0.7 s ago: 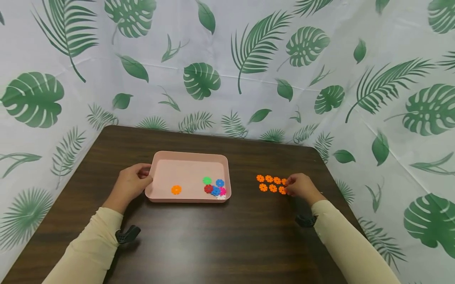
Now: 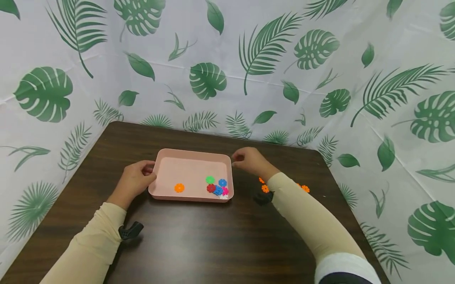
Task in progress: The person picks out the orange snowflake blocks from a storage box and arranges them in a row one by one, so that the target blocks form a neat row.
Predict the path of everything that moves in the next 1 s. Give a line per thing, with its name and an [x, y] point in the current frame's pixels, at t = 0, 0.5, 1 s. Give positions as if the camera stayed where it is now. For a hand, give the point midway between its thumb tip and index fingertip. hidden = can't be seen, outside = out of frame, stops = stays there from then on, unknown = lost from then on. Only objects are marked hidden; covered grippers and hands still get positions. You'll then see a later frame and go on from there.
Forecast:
right hand: [234, 163] [180, 187] [183, 187]

